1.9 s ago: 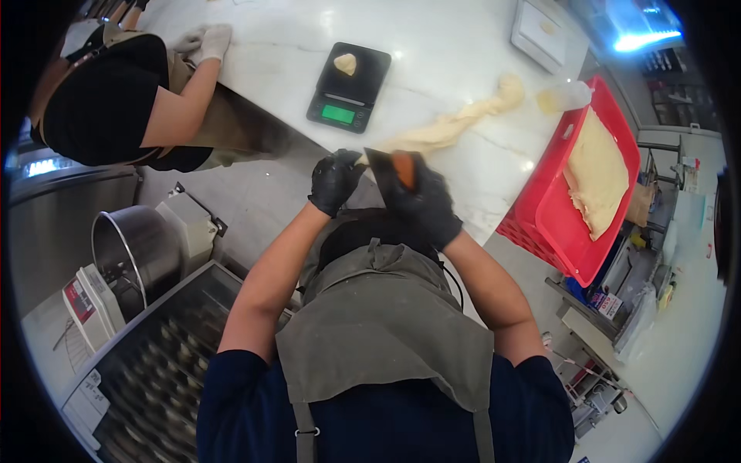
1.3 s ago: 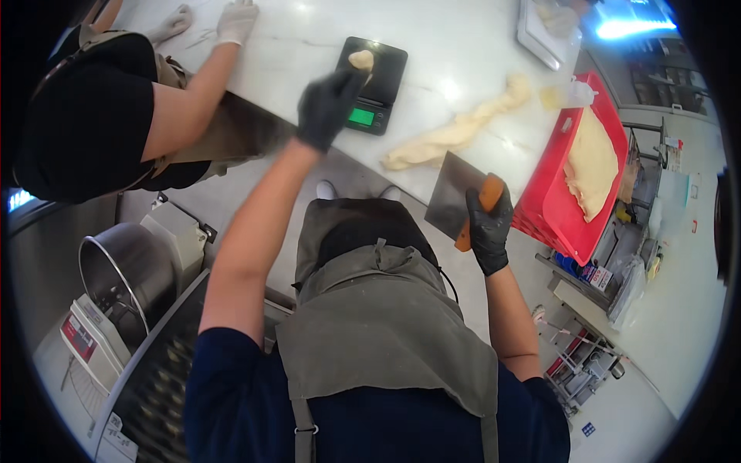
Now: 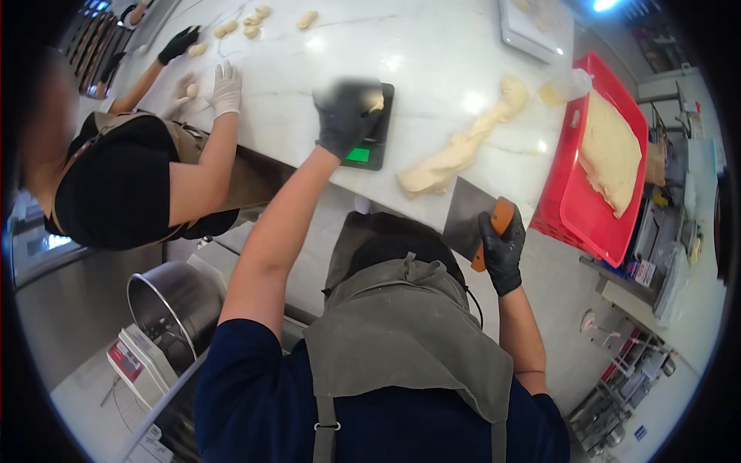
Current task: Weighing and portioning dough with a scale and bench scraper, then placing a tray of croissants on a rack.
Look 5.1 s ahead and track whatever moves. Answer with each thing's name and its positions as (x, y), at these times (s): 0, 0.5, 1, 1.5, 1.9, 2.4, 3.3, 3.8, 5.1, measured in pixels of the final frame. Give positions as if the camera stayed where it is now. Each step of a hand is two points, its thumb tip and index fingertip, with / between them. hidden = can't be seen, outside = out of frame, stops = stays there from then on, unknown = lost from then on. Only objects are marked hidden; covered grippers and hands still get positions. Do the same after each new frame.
bench scraper with orange handle: (477, 225) (420, 180) (472, 222) (435, 197) (425, 189) (474, 224) (419, 152) (474, 215) (487, 221)
left hand: (371, 103)/(366, 93) (408, 206)/(401, 165) (326, 152)/(320, 125) (401, 178)/(407, 161) (407, 175)/(406, 161) (344, 125)/(339, 106) (410, 196)/(406, 167) (374, 115)/(364, 107) (355, 114)/(347, 110)
right hand: (482, 223)/(493, 205) (423, 187)/(427, 170) (479, 213)/(490, 197) (436, 192)/(447, 174) (419, 175)/(431, 170) (484, 219)/(495, 202) (417, 164)/(426, 152) (486, 210)/(499, 194) (496, 219)/(510, 204)

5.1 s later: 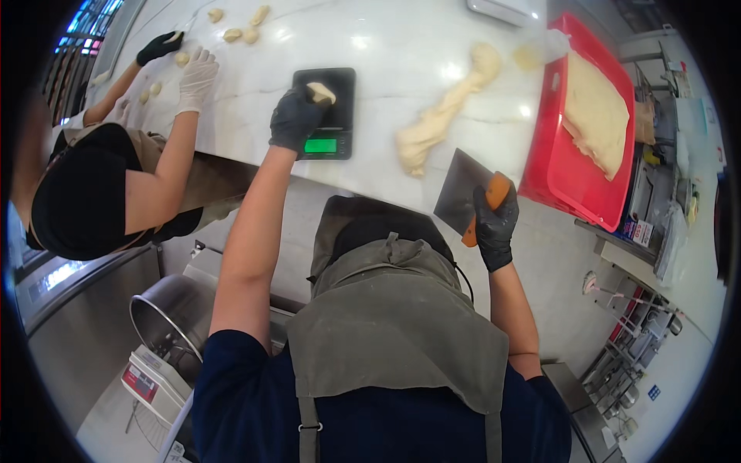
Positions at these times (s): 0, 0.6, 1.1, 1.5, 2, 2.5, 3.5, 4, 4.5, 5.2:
bench scraper with orange handle: (471, 197) (451, 189) (404, 164) (490, 198) (491, 197) (493, 195) (432, 125) (493, 209) (494, 208) (470, 192)
small dough portion: (321, 93) (303, 126) (303, 126) (303, 126) (303, 126) (321, 99) (322, 101) (322, 101) (287, 62) (264, 113)
tiny dough scrap: hidden hidden hidden hidden hidden hidden (350, 150) (371, 145) stops
left hand: (322, 102)/(313, 100) (413, 175)/(404, 169) (394, 179)/(389, 178) (283, 192)/(277, 166) (268, 146)/(264, 125) (324, 107)/(314, 96) (331, 156)/(332, 150) (289, 120)/(284, 104) (306, 69)/(294, 42) (418, 171)/(398, 139)
right hand: (480, 194)/(493, 177) (462, 197)/(468, 183) (401, 168)/(407, 159) (498, 188)/(499, 174) (508, 193)/(508, 184) (508, 193)/(510, 184) (445, 108)/(447, 95) (509, 204)/(509, 196) (510, 201)/(510, 194) (478, 188)/(487, 173)

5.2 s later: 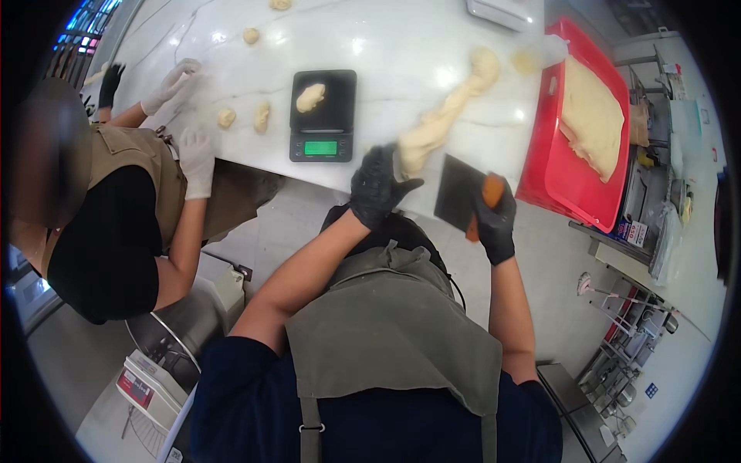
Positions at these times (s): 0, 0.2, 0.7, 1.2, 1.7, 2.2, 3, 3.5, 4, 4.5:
bench scraper with orange handle: (468, 198) (424, 161) (447, 185) (490, 196) (493, 195) (490, 194) (386, 161) (443, 202) (303, 105) (411, 148)
small dough portion: hidden hidden (369, 176) (343, 133) (320, 96) (319, 94) (308, 103) (308, 103) (308, 112) (312, 105)
left hand: (416, 177)/(396, 145) (409, 174)/(393, 162) (378, 186)/(372, 172) (319, 107)/(314, 100) (282, 117)/(276, 113) (308, 107)/(302, 95) (359, 164)/(360, 154) (247, 62)/(231, 46) (304, 124)/(298, 118) (249, 112)/(240, 107)
right hand: (476, 193)/(485, 178) (439, 167)/(439, 148) (449, 173)/(450, 155) (502, 183)/(501, 179) (507, 188)/(506, 184) (500, 188)/(500, 183) (385, 154)/(392, 139) (450, 189)/(456, 173) (310, 119)/(312, 91) (421, 130)/(424, 115)

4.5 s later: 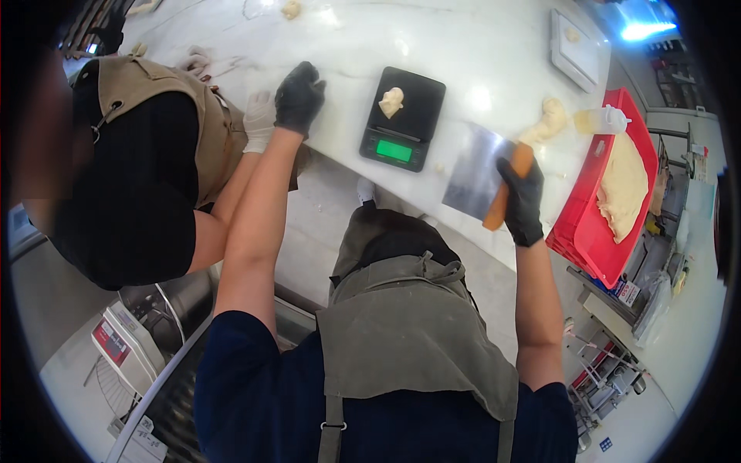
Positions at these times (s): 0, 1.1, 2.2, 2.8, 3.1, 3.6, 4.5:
bench scraper with orange handle: (486, 177) (511, 225) (419, 111) (531, 193) (520, 259) (515, 253) (526, 204)
small dough portion: hidden (397, 105) (397, 110) (400, 106) (400, 106) outside hidden
left hand: (322, 88)/(315, 80) (470, 175)/(472, 139) (391, 126)/(384, 117) (408, 162)/(411, 152) (347, 117)/(349, 94) (356, 21)/(356, 4) (404, 149)/(398, 119)
right hand: (501, 165)/(505, 151) (523, 220)/(530, 208) (422, 123)/(429, 102) (546, 187)/(555, 174) (538, 257)/(538, 250) (531, 251)/(537, 242) (537, 199)/(547, 187)

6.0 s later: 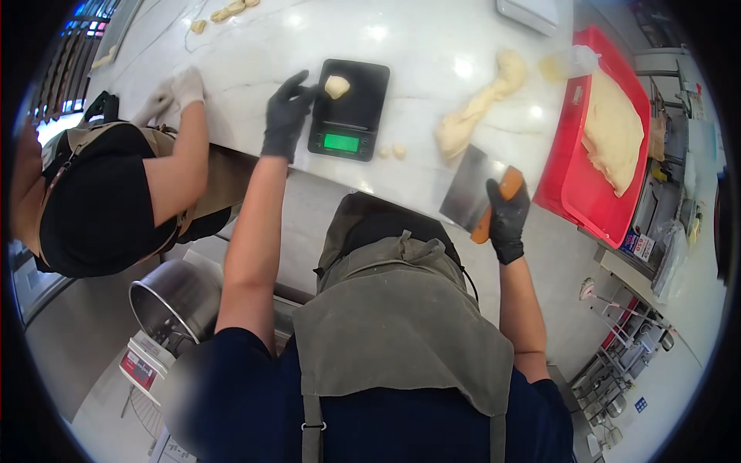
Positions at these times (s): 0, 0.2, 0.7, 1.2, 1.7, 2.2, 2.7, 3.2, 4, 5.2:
bench scraper with orange handle: (479, 193) (463, 196) (486, 206) (486, 201) (489, 180) (468, 139) (498, 213) (501, 209) (500, 208) (506, 197)
long strip of dough: (479, 105) (479, 105) (479, 105) (479, 105) (486, 107) (514, 108) (514, 108) (514, 108) (514, 108) (489, 96)
small dough portion: (336, 86) (369, 101) (325, 93) (355, 87) (392, 115) hidden hidden hidden hidden hidden
small dough portion: hidden hidden hidden hidden hidden (419, 134) (339, 96) (336, 98) (334, 85) hidden
tiny dough scrap: (383, 152) (383, 152) (383, 152) (383, 152) (383, 152) (383, 152) (383, 152) (383, 152) (300, 132) hidden
left hand: (312, 87)/(311, 80) (360, 104)/(355, 86) (405, 193)/(414, 183) (357, 93)/(344, 83) (445, 161)/(442, 122) (430, 139)/(420, 116) (414, 140)/(421, 126) (320, 100)/(318, 83) (318, 127)/(315, 100) (455, 145)/(448, 110)
right hand: (492, 182)/(503, 171) (472, 187)/(485, 172) (496, 198)/(506, 185) (498, 193)/(507, 180) (493, 176)/(504, 160) (459, 128)/(466, 112) (508, 203)/(514, 194) (518, 203)/(518, 195) (514, 206)/(516, 197) (519, 191)/(518, 184)

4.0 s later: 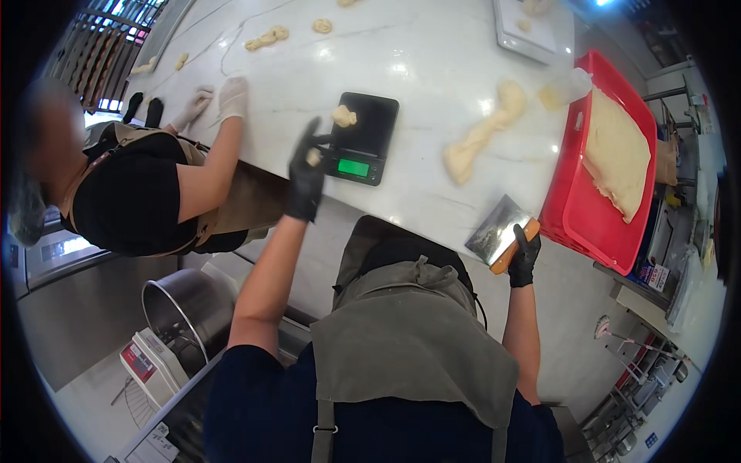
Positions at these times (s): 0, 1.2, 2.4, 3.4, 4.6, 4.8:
bench scraper with orange handle: (501, 234) (506, 222) (435, 164) (497, 224) (491, 224) (491, 224)
long strip of dough: (485, 132) (482, 126) (493, 116) (475, 131) (482, 137) (482, 137)
left hand: (329, 153)/(327, 129) (456, 173)/(448, 140) (405, 162)/(400, 163) (426, 131)/(428, 138) (405, 185)/(413, 166) (376, 128)/(376, 116)
right hand: (516, 232)/(519, 224) (520, 217)/(519, 210) (433, 157)/(439, 140) (481, 191)/(485, 183) (477, 314)/(459, 312) (487, 301)/(487, 295)

